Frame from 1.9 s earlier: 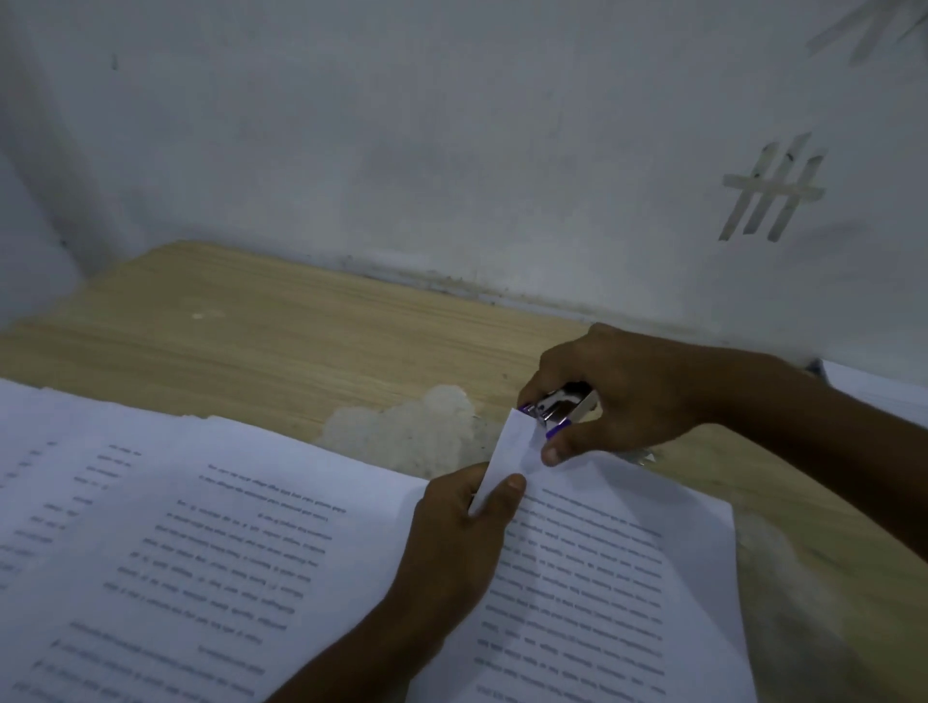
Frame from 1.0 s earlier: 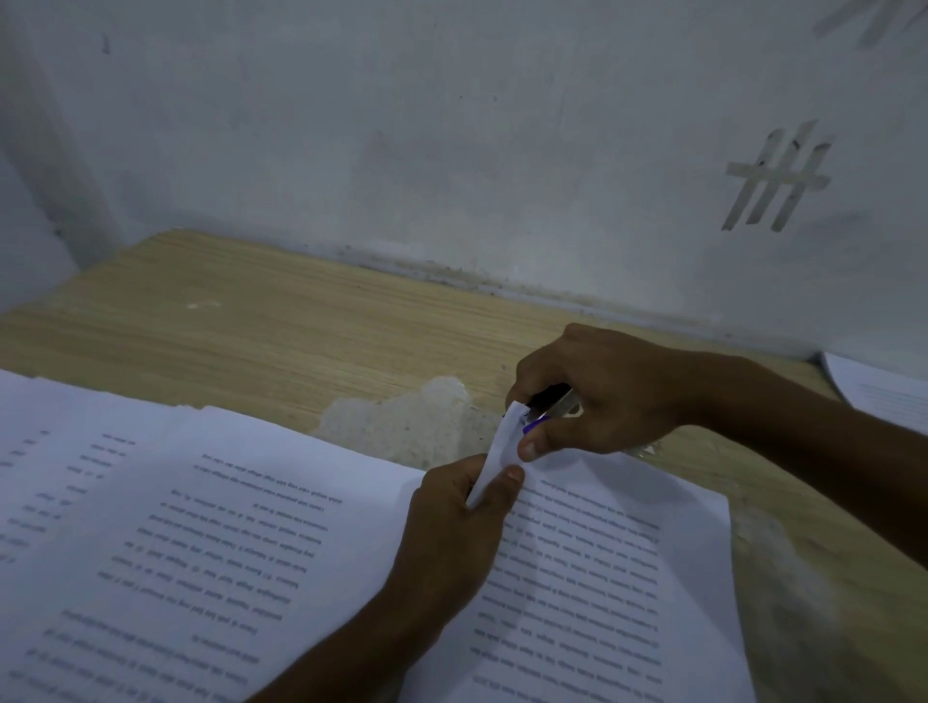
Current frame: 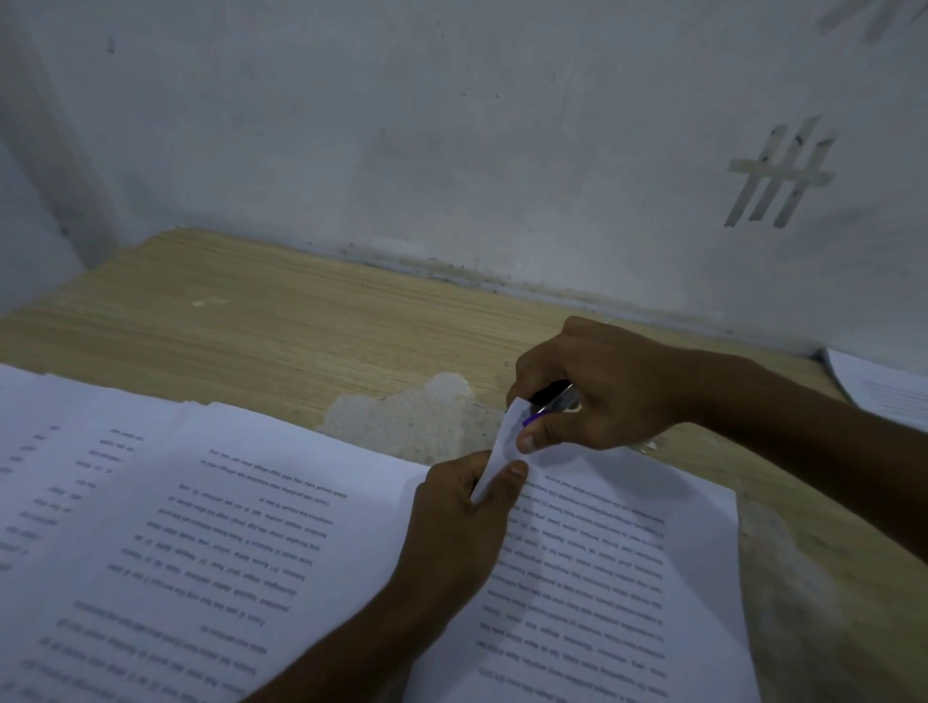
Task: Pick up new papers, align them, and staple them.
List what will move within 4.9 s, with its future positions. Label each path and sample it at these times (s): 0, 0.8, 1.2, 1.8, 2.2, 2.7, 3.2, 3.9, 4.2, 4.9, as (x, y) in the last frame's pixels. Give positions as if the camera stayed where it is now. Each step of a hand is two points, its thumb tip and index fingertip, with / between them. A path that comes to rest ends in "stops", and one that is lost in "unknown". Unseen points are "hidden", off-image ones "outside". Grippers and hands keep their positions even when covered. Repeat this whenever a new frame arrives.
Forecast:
small purple and silver stapler: (548, 401) (546, 406) (547, 406) (555, 396) (549, 408) (552, 402) (561, 389) (601, 397) (607, 407) (609, 393)
set of printed white sheets: (593, 603) (593, 605) (592, 606) (598, 616) (600, 619) (601, 623) (603, 624) (614, 627) (614, 622) (617, 612)
left hand: (515, 460)/(531, 471) (513, 442)/(517, 504) (511, 441)/(520, 502) (524, 456)/(538, 498) (518, 452)/(526, 503) (527, 456)/(530, 509) (527, 457)/(517, 523) (521, 456)/(539, 467) (517, 461)/(542, 478) (521, 464)/(542, 473)
right hand: (502, 440)/(510, 432) (509, 445)/(492, 419) (510, 450)/(489, 423) (509, 425)/(513, 430) (515, 444)/(507, 429) (507, 439)/(504, 435) (533, 408)/(522, 409) (586, 433)/(545, 392) (590, 450)/(552, 398) (590, 447)/(559, 386)

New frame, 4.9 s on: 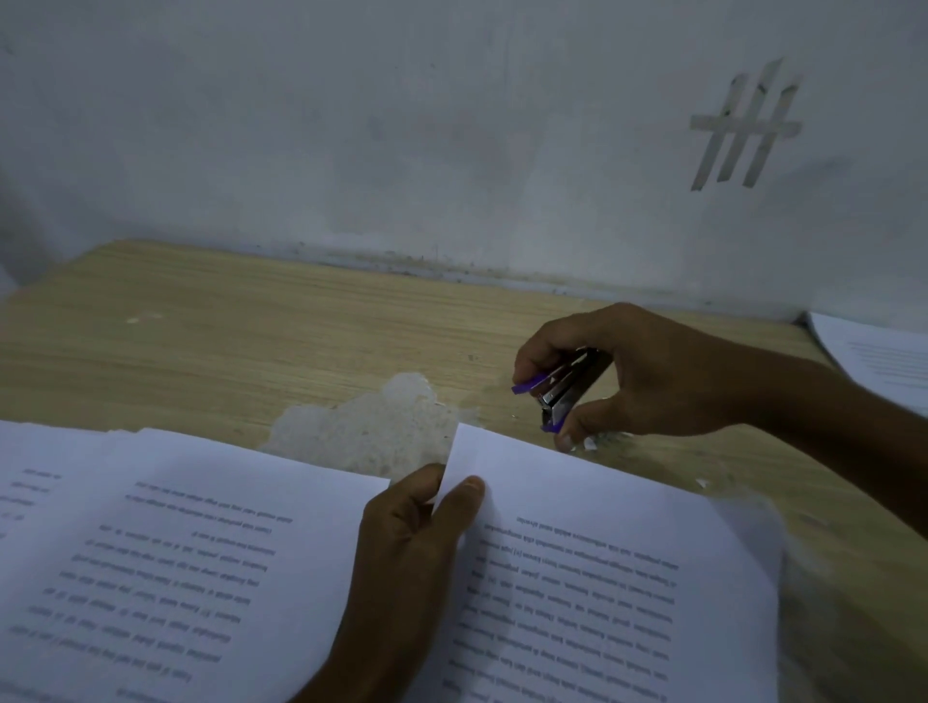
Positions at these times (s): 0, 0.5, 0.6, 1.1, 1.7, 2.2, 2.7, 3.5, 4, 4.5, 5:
small purple and silver stapler: (566, 383) (563, 376) (563, 386) (570, 387) (567, 384) (582, 377) (568, 373) (489, 438) (494, 432) (490, 436) (488, 438)
set of printed white sheets: (584, 631) (580, 648) (578, 650) (578, 652) (576, 655) (573, 656) (575, 661) (563, 651) (563, 652) (563, 659) (562, 662)
left hand: (475, 470)/(497, 479) (475, 474)/(499, 509) (475, 473)/(499, 522) (472, 468)/(497, 481) (474, 469)/(496, 489) (473, 468)/(499, 485) (472, 468)/(494, 494) (480, 472)/(488, 503) (477, 471)/(489, 511) (480, 474)/(481, 521) (479, 470)/(483, 523)
right hand: (549, 445)/(512, 380) (540, 403)/(536, 391) (542, 406)/(544, 405) (552, 418)/(517, 372) (540, 394)/(541, 400) (551, 408)/(558, 382) (529, 389)/(555, 395) (461, 485)/(446, 449) (462, 464)/(455, 451) (450, 463)/(458, 464) (455, 477)/(455, 466)

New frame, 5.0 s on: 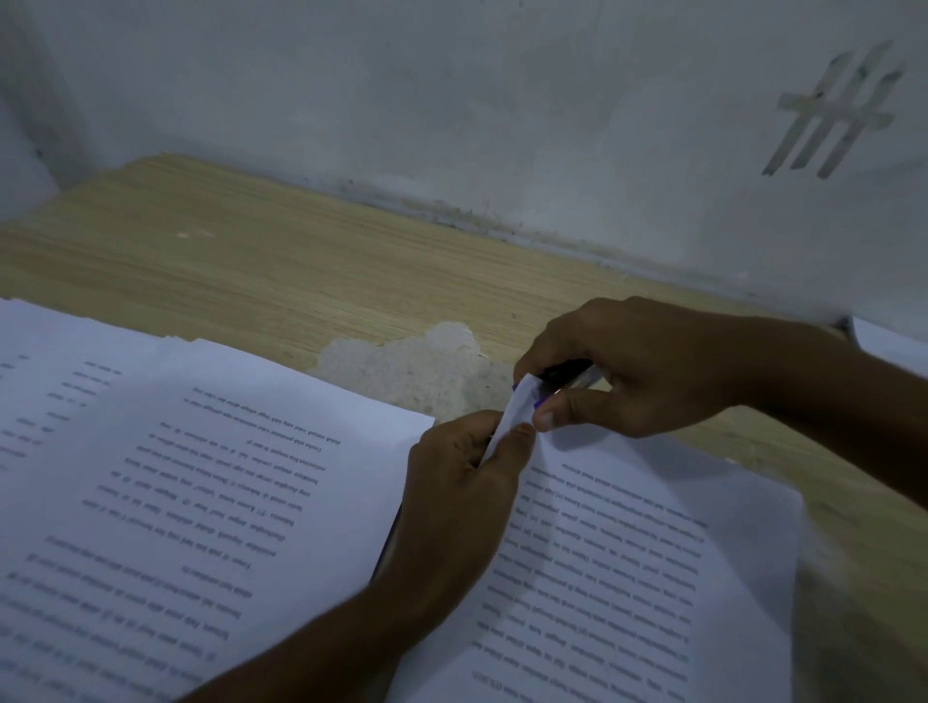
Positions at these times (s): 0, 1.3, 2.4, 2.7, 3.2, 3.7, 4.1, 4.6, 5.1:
small purple and silver stapler: (564, 380) (647, 367) (828, 474) (828, 474) (828, 474) (828, 474) (773, 447) (791, 399) (655, 366)
set of printed white sheets: (605, 594) (608, 599) (616, 649) (619, 668) (613, 660) (610, 626) (608, 619) (608, 617) (605, 608)
left hand: (534, 416)/(538, 463) (526, 415)/(535, 390) (557, 455)/(544, 457) (550, 464)/(548, 473) (556, 463)/(539, 459) (530, 428)/(528, 401) (521, 419)/(525, 399) (527, 419)/(531, 411) (526, 415)/(530, 407)
right hand: (522, 415)/(511, 409) (600, 387)/(587, 382) (611, 460)/(605, 434) (618, 469)/(615, 466) (617, 454)/(609, 445) (702, 381)/(696, 351) (728, 473)/(722, 420) (733, 414)/(728, 377) (612, 402)/(559, 349)

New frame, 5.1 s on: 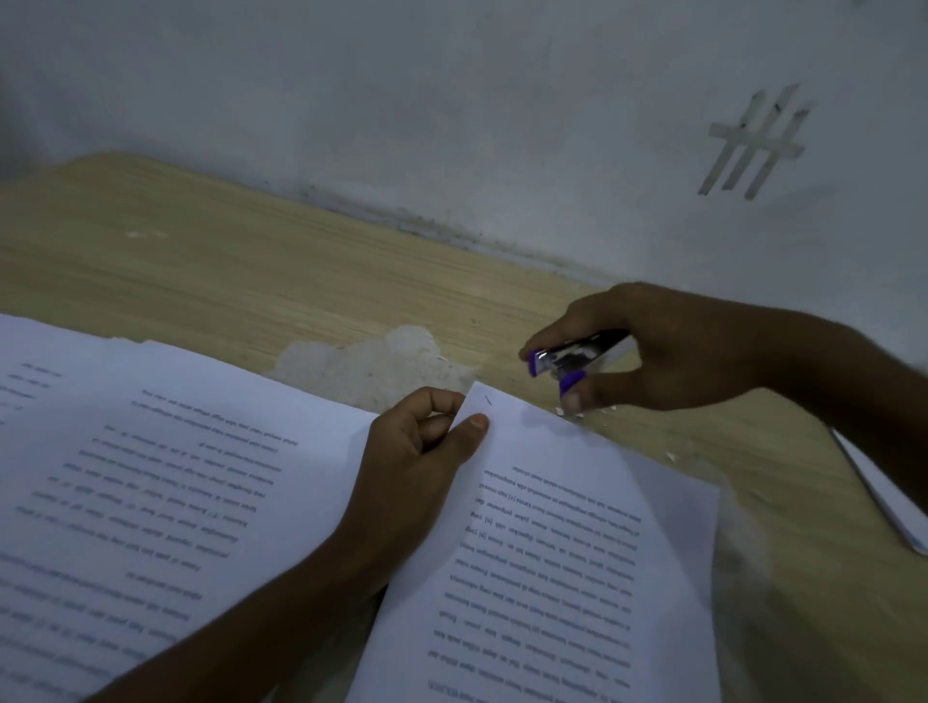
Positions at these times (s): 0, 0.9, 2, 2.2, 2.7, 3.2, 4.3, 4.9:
small purple and silver stapler: (577, 358) (533, 402) (530, 405) (530, 405) (532, 407) (525, 405) (525, 399) (535, 403)
set of printed white sheets: (551, 593) (541, 594) (541, 600) (541, 600) (540, 600) (542, 607) (555, 628) (552, 630)
left hand: (480, 413)/(484, 406) (486, 416)/(492, 407) (487, 418)/(490, 411) (488, 419)/(492, 412) (486, 417)/(488, 405) (485, 421)/(484, 421) (498, 442)/(497, 431) (496, 438)/(495, 426)
right hand: (556, 399)/(510, 351) (498, 439)/(484, 415) (489, 440)/(482, 424) (493, 439)/(487, 426) (500, 445)/(483, 423) (495, 448)/(474, 405) (485, 399)/(512, 428) (518, 358)/(527, 392)

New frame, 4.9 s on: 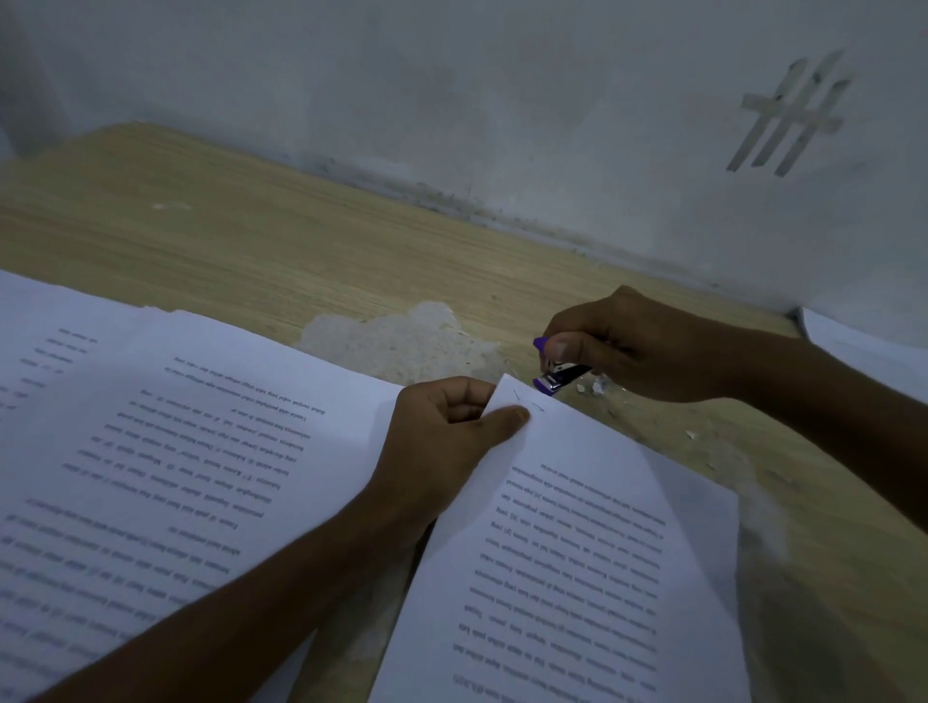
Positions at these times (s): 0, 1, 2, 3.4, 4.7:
small purple and silver stapler: (566, 371) (725, 446) stops
set of printed white sheets: (574, 593) (591, 606) (595, 589) (601, 605) (583, 585)
left hand: (520, 409)/(519, 398) (520, 409)/(516, 395) (531, 430)/(535, 433) (526, 429)/(530, 393) (495, 389)/(508, 379)
right hand: (545, 329)/(551, 366) (715, 377)/(684, 360) (596, 431)/(588, 431) (551, 405)/(548, 417) (640, 359)/(644, 352)

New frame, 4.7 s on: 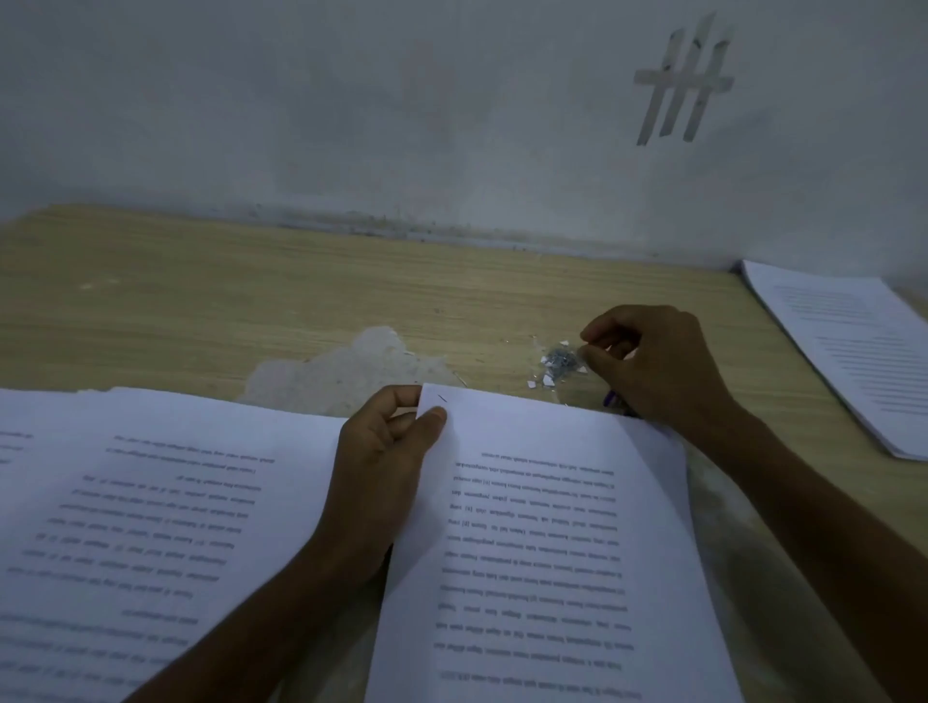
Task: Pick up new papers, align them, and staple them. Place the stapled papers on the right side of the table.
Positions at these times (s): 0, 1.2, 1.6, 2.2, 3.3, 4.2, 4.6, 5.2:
set of printed white sheets: (548, 583) (647, 639) (833, 536) outside outside (786, 314) stops
left hand: (436, 406)/(447, 393) (509, 468)/(519, 448) (629, 400)/(634, 387) (830, 346)/(821, 337) (796, 320)/(817, 304) (463, 318)/(462, 309) (167, 402)/(162, 359) (175, 453)/(110, 387)
right hand: (580, 346)/(583, 339) (685, 522)/(686, 504) (825, 444)/(838, 409) outside (924, 330)/outside (533, 377)/(538, 339) (287, 453)/(350, 385) (309, 459)/(342, 422)

